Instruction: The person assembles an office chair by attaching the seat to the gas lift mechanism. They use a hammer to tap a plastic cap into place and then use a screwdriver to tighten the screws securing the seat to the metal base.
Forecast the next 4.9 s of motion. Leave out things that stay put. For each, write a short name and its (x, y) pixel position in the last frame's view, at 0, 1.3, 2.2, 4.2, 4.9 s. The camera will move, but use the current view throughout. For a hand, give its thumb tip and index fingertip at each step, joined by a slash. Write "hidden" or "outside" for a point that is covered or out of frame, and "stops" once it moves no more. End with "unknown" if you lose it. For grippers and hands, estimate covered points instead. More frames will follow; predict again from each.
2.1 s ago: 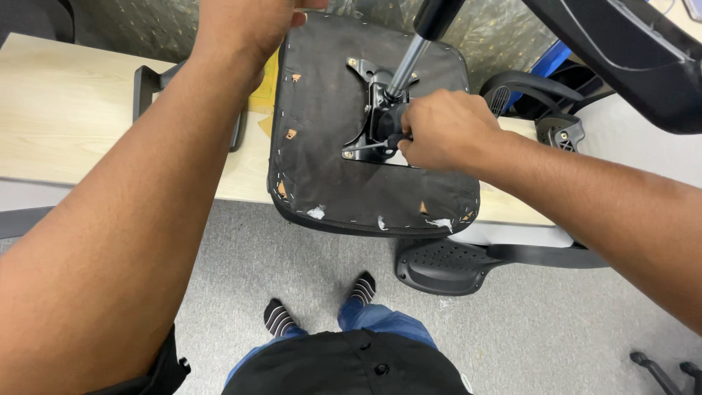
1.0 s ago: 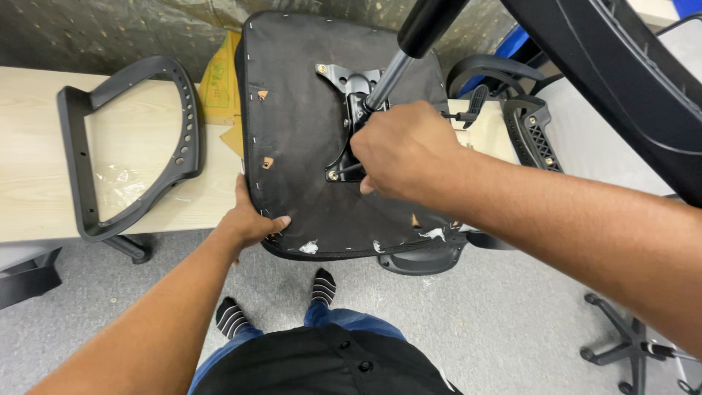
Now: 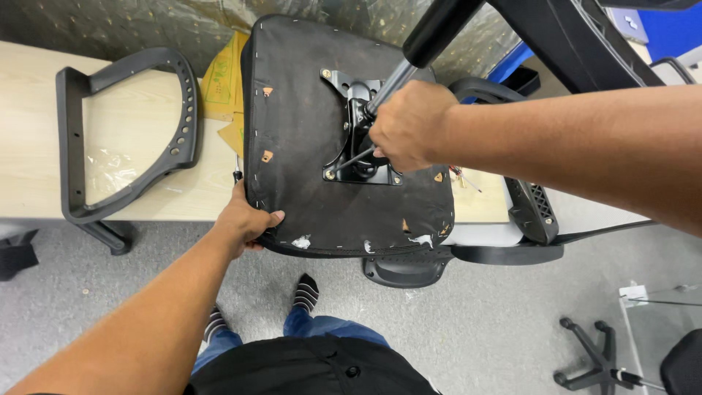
black-handled screwdriver: (375, 148) (392, 141) (365, 148) (391, 177) (392, 182)
black office chair seat with gas lift and base: (351, 134) (354, 127) (347, 130) (380, 139) (368, 137)
left hand: (282, 213)/(245, 178) (282, 212)/(264, 205) (281, 214)/(263, 206) (341, 36)/(313, 19) (277, 199)/(234, 176)
right hand: (385, 153)/(409, 145) (391, 137)/(408, 150) (400, 147)/(403, 143) (397, 131)/(395, 162) (360, 169)/(365, 187)

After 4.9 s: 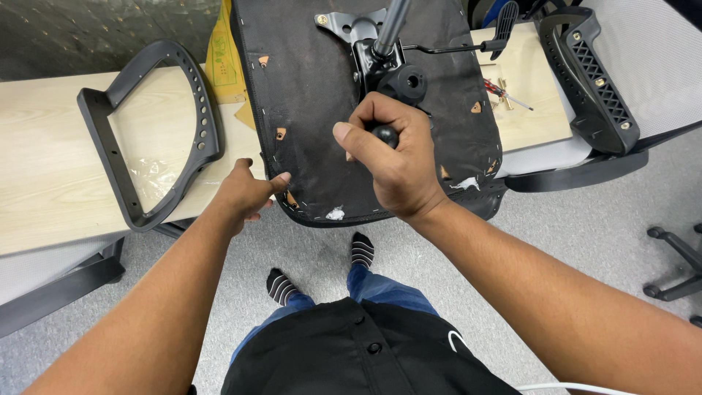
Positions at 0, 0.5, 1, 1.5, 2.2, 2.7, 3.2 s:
black-handled screwdriver: (384, 137) (361, 158) (355, 153) (386, 118) (365, 92) (346, 85) (348, 70)
black office chair seat with gas lift and base: (371, 90) (369, 93) (367, 92) (363, 88) (352, 85) stops
left hand: (290, 179)/(247, 165) (288, 191)/(255, 180) (286, 191)/(254, 181) (286, 187)/(252, 180) (290, 173)/(275, 174) (288, 174)/(277, 173) (286, 173)/(266, 178)
right hand: (344, 131)/(356, 150) (323, 161)/(340, 176) (317, 159)/(336, 171) (385, 54)/(388, 97) (390, 20)/(392, 58) (359, 12)/(367, 52) outside/(373, 31)

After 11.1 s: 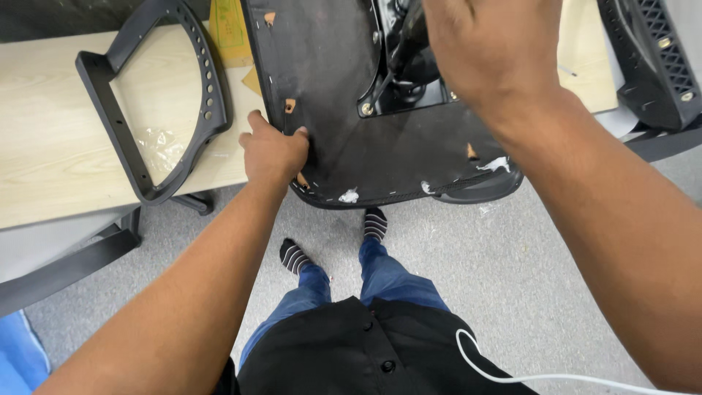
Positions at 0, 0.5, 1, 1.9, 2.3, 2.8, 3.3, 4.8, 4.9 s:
black-handled screwdriver: (404, 55) (407, 26) (402, 39) (396, 39) (415, 29) (462, 29) (431, 42) (431, 42) (433, 34)
black office chair seat with gas lift and base: (382, 60) (404, 33) (404, 33) (404, 33) (404, 33) (404, 33) (404, 33) (422, 43) (429, 40)
left hand: (302, 131)/(259, 120) (394, 78)/(394, 38) (407, 80)/(395, 55) (395, 85)/(390, 61) (366, 75)/(370, 33) (338, 140)/(349, 109) (338, 136)/(343, 110) (344, 198)/(362, 144) (343, 199)/(361, 144)
right hand: outside/(439, 7) (428, 34)/(409, 15) (401, 33)/(408, 20) (393, 39)/(384, 7) (407, 30)/outside (482, 11)/outside (447, 35)/(455, 16) (427, 30)/outside (433, 30)/outside

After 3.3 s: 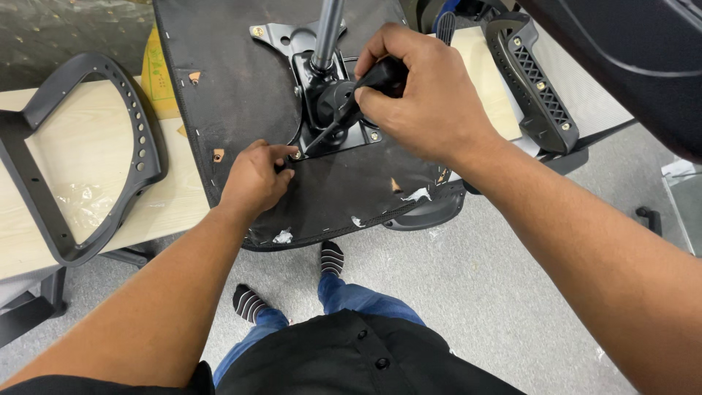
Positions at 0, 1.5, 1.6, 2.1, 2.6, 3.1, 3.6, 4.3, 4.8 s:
black-handled screwdriver: (356, 101) (357, 100) (358, 94) (346, 95) (350, 88) (359, 96) (371, 79) (366, 63) (368, 69)
black office chair seat with gas lift and base: (307, 108) (332, 116) (336, 114) (343, 110) (350, 106) (381, 94) (354, 56) (343, 77) (349, 85)
left hand: (289, 174)/(293, 149) (298, 233)/(312, 181) (296, 234)/(312, 181) (292, 236)/(311, 183) (296, 238)/(312, 184) (298, 215)/(305, 168) (301, 222)/(305, 168) (286, 190)/(256, 191) (285, 203)/(268, 206)
right hand: (369, 96)/(375, 80) (352, 90)/(361, 65) (358, 91)/(347, 55) (350, 95)/(339, 67) (344, 89)/(352, 71) (360, 94)/(358, 63) (362, 78)/(375, 55) (351, 66)/(367, 34) (361, 72)/(376, 46)

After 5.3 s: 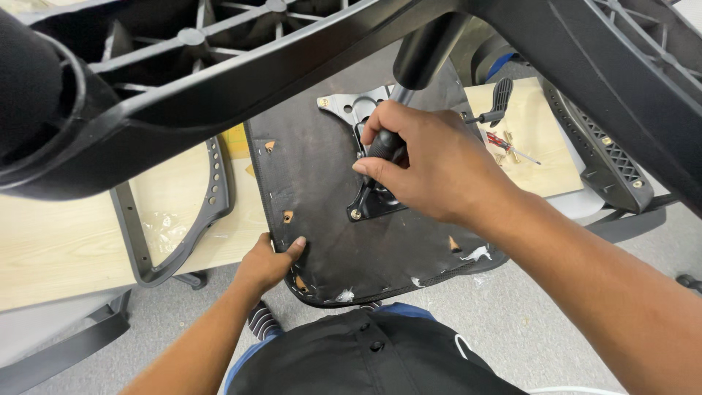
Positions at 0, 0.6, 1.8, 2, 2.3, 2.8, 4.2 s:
black-handled screwdriver: (380, 154) (384, 178) (374, 183) (364, 172) (374, 170) (372, 178) (381, 182)
black office chair seat with gas lift and base: (366, 168) (366, 167) (366, 170) (361, 169) (353, 170) stops
left hand: (304, 235)/(273, 232) (296, 250)/(277, 259) (327, 266)/(339, 236) (330, 268)/(341, 228) (335, 271)/(346, 227) (326, 272)/(345, 223) (305, 257)/(338, 225)
right hand: (364, 168)/(379, 146) (385, 196)/(370, 177) (370, 209)/(358, 188) (354, 173)/(364, 156) (361, 172)/(368, 147) (366, 176)/(367, 155) (382, 179)/(380, 166)

